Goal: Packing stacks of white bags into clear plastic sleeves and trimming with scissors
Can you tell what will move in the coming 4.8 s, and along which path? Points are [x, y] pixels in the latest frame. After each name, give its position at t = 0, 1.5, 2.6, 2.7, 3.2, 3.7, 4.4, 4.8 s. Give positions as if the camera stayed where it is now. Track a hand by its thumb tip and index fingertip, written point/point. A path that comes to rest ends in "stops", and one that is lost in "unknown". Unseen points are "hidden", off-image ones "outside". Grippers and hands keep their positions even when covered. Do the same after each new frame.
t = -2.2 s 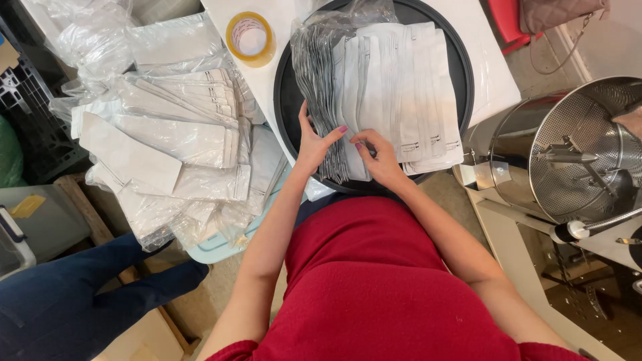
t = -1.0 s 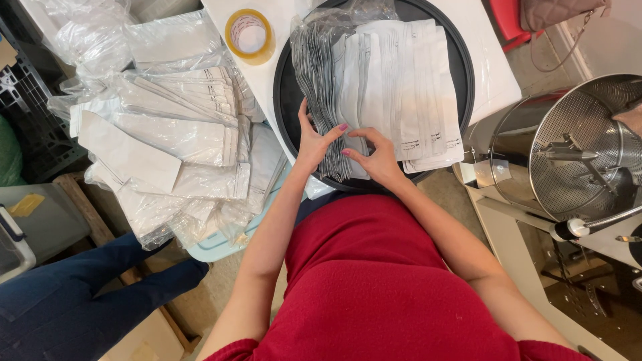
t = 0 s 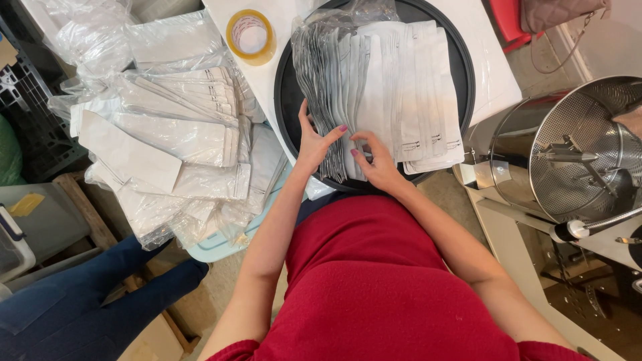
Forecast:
right hand: [354, 147]/[350, 136] [341, 157]/[350, 143] [339, 156]/[349, 146] [339, 157]/[348, 147] [344, 154]/[348, 145] [347, 154]/[349, 145] [360, 152]/[345, 144] [355, 143]/[351, 141]

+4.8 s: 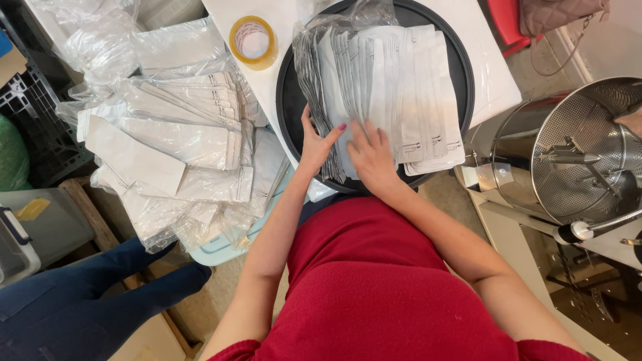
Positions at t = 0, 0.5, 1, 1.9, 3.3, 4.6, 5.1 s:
right hand: [356, 144]/[351, 143] [346, 128]/[339, 121] [335, 146]/[337, 122] [336, 146]/[339, 122] [335, 142]/[343, 135] [338, 144]/[345, 134] [336, 148]/[344, 134]

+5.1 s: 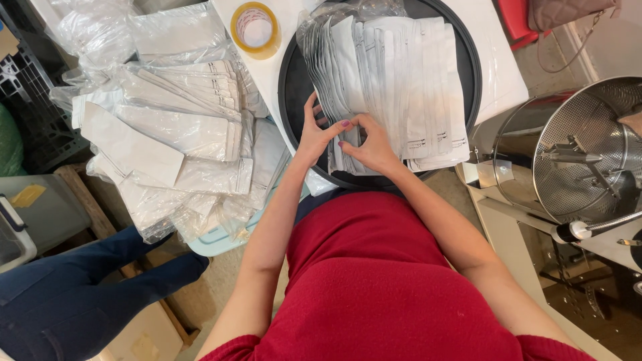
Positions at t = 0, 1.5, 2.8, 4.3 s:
stack of white bags: [417, 92] [420, 96] [405, 96] [370, 88]
stack of white bags: [337, 92] [365, 95] [362, 87] [315, 108]
left hand: [347, 120]/[314, 93] [361, 118]/[320, 92] [366, 94]/[317, 80] [317, 116]/[280, 100]
right hand: [340, 143]/[348, 129] [440, 82]/[456, 85] [418, 64]/[434, 70] [368, 102]/[383, 99]

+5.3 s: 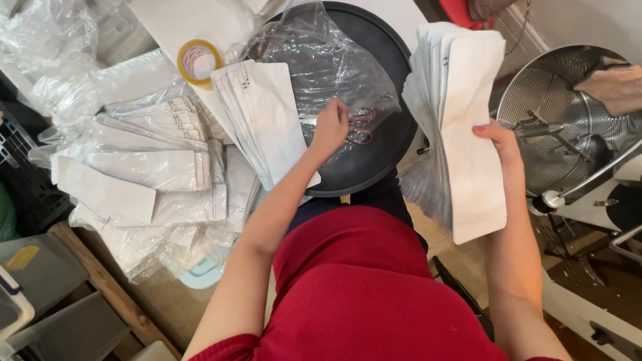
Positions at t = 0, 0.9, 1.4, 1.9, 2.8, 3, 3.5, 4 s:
stack of white bags: [461, 130] [393, 133] [391, 132] [385, 132] [369, 98] [364, 95] [357, 85] [354, 65]
clear plastic sleeve: [326, 70] [301, 47] [311, 40] [299, 32] [347, 15] [347, 27] [339, 36] [320, 8]
left hand: [345, 112]/[346, 112] [300, 93]/[326, 63] [322, 82]/[345, 43] [317, 84]/[339, 57] [346, 129]/[339, 102] [340, 119]/[337, 99] [316, 130]/[318, 129] [353, 127]/[365, 125]
right hand: [472, 128]/[461, 117] [390, 133]/[393, 129] [361, 137]/[368, 131] [367, 125]/[379, 120] [364, 100]/[378, 97] [359, 90]/[382, 83] [354, 84]/[365, 86] [349, 64]/[364, 69]

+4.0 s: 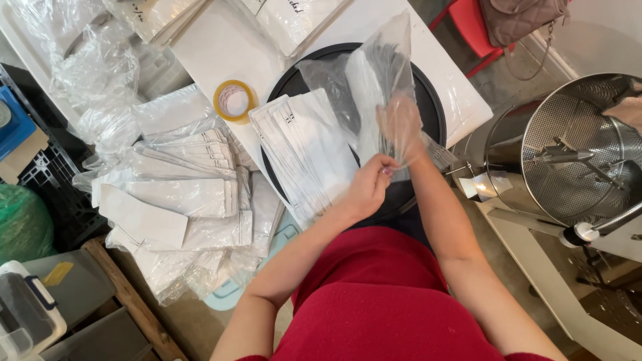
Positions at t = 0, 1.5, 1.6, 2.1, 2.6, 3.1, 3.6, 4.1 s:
stack of white bags: [381, 105] [390, 110] [391, 111] [392, 112] [418, 145] stops
stack of white bags: [305, 152] [308, 156] [309, 154] [315, 150] [302, 157] [388, 167] [470, 195] [505, 183]
clear plastic sleeve: [369, 90] [384, 96] [385, 96] [384, 99] [398, 118] stops
left hand: [384, 170]/[396, 168] [303, 154]/[269, 158] [302, 154]/[270, 161] [329, 148]/[287, 144] [307, 162]/[278, 154] [377, 186]/[355, 148] [439, 219]/[422, 175] [413, 182]/[418, 209]
right hand: [377, 105]/[391, 108] [388, 151]/[407, 120] [388, 150]/[407, 120] [391, 163]/[405, 133] [392, 173]/[393, 170] [382, 172]/[384, 156] [463, 193]/[466, 174] [475, 207]/[481, 200]

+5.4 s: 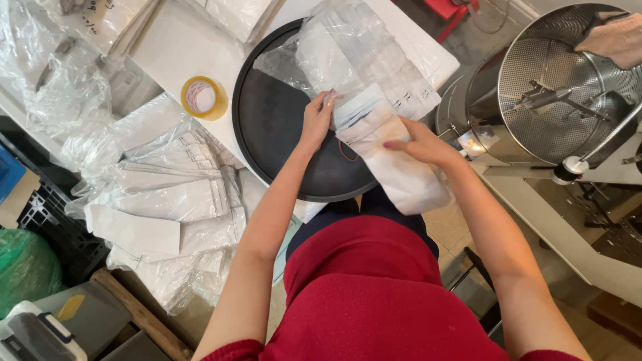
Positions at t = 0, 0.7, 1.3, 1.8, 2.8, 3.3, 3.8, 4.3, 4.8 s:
stack of white bags: [366, 62] [366, 62] [366, 62] [366, 62] [366, 62] [366, 62] [366, 62] [345, 18] [335, 27]
stack of white bags: [391, 148] [398, 149] [395, 145] [375, 135] [328, 86] [318, 77] [313, 78] [314, 76] [305, 83]
clear plastic sleeve: [351, 55] [326, 53] [326, 51] [322, 49] [315, 39] [321, 44] [320, 51] [326, 47] [317, 54]
left hand: [334, 97]/[340, 92] [341, 109]/[343, 88] [319, 121]/[324, 102] [359, 133]/[363, 120] [340, 132]/[347, 133] [343, 129]/[349, 126] [353, 140]/[346, 125] [381, 106]/[394, 87] [393, 92]/[396, 86]
right hand: [383, 146]/[380, 125] [380, 125]/[386, 105] [380, 123]/[387, 107] [361, 119]/[377, 110] [338, 124]/[362, 105] [348, 130]/[363, 112] [396, 124]/[426, 105] [386, 125]/[428, 88] [368, 126]/[387, 102]

